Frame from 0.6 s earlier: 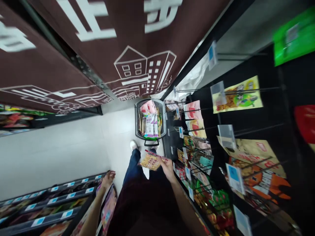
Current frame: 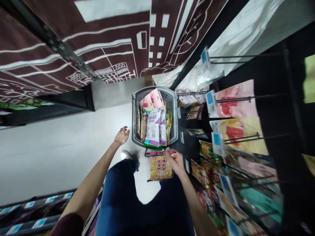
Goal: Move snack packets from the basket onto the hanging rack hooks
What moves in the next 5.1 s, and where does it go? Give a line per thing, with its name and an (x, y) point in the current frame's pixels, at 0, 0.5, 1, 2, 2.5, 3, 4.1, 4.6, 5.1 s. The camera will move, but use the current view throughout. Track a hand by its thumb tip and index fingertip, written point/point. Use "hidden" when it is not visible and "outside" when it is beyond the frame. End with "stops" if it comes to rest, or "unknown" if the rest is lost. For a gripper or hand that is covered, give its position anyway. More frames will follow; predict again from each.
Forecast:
clear peanut packet with red trim: (160, 166) (169, 129) (162, 119) (155, 123) (159, 130) (162, 125) (134, 136) (134, 139) (132, 138)
grey shopping basket with black handle: (155, 118) (152, 128) (146, 133) (133, 127) (134, 134) stops
left hand: (128, 131)/(127, 128) (137, 113)/(135, 109) (131, 116)/(129, 112) (114, 116)/(111, 113) (118, 132)/(117, 128) (106, 125)/(104, 120) (135, 144)/(124, 132) (122, 143)/(121, 136) (121, 143)/(121, 135)
right hand: (166, 152)/(166, 155) (176, 116)/(175, 118) (170, 114)/(168, 112) (156, 113)/(157, 113) (154, 121)/(156, 122) (161, 116)/(165, 116) (139, 138)/(141, 129) (145, 140)/(144, 138) (144, 138)/(142, 136)

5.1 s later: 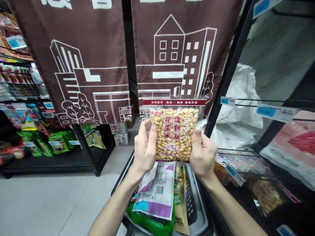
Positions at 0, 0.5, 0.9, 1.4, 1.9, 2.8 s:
clear peanut packet with red trim: (173, 132) (180, 129) (160, 115) (172, 118) (173, 117) (188, 126)
left hand: (156, 127)/(157, 120) (187, 159)/(185, 126) (149, 123)/(149, 113) (148, 124)/(155, 119) (148, 125)/(157, 120) (179, 137)/(181, 125)
right hand: (196, 131)/(187, 145) (199, 125)/(184, 124) (173, 133)/(182, 119) (172, 133)/(177, 123) (173, 133)/(177, 124) unknown

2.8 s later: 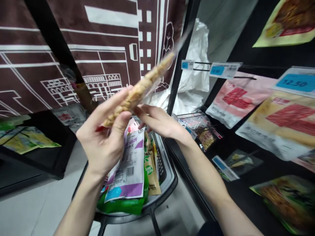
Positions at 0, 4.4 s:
clear peanut packet with red trim: (140, 90) (123, 145)
left hand: (129, 112)/(128, 90) (158, 160)/(166, 141)

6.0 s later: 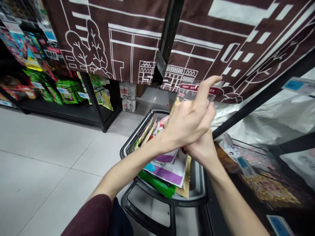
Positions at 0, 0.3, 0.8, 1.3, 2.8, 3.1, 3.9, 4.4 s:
clear peanut packet with red trim: (190, 108) (235, 101) (240, 99) (239, 98) (236, 98) (236, 98) (236, 99) (239, 98)
left hand: (212, 105)/(218, 76) (212, 92)/(200, 65) (228, 92)/(219, 90) (225, 92)/(210, 99) (223, 91)/(211, 98) (223, 90)/(211, 99) (222, 92)/(210, 99) (221, 89)/(212, 97)
right hand: (177, 128)/(186, 113) (233, 106)/(237, 98) (271, 100)/(243, 98) (269, 100)/(241, 99) (264, 99)/(239, 97) (264, 99)/(240, 97) (272, 101)/(239, 98) (299, 102)/(239, 100)

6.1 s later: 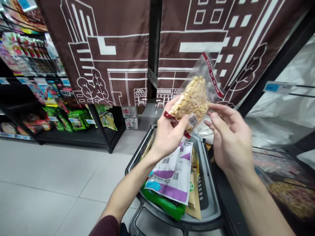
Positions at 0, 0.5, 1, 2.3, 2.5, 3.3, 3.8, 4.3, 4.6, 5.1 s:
clear peanut packet with red trim: (194, 98) (226, 101) (223, 114) (221, 117) (220, 117) (219, 117) stops
left hand: (192, 115)/(189, 95) (203, 112)/(206, 104) (204, 113)/(206, 110) (183, 108)/(197, 114) (181, 107)/(198, 111) (178, 106)/(199, 110) (180, 106)/(198, 108) (177, 108)/(195, 112) (178, 107)/(196, 111) (181, 107)/(196, 110)
right hand: (214, 116)/(215, 105) (246, 106)/(226, 104) (263, 111)/(226, 114) (263, 113)/(240, 140) (263, 112)/(238, 139) (260, 114)/(232, 137) (261, 113)/(232, 136) (260, 113)/(232, 138) (259, 114)/(229, 136) (259, 114)/(229, 136)

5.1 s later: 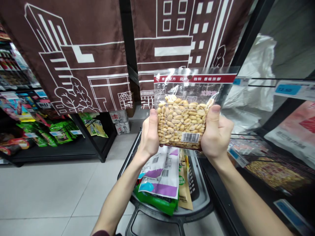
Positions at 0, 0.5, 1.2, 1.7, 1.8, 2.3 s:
left hand: (153, 109)/(171, 109) (156, 108)/(171, 112) (158, 109)/(165, 113) (173, 116)/(163, 103) (182, 122)/(163, 97) (184, 140)/(195, 116)
right hand: (214, 108)/(199, 129) (213, 108)/(199, 129) (211, 110)/(191, 125) unknown

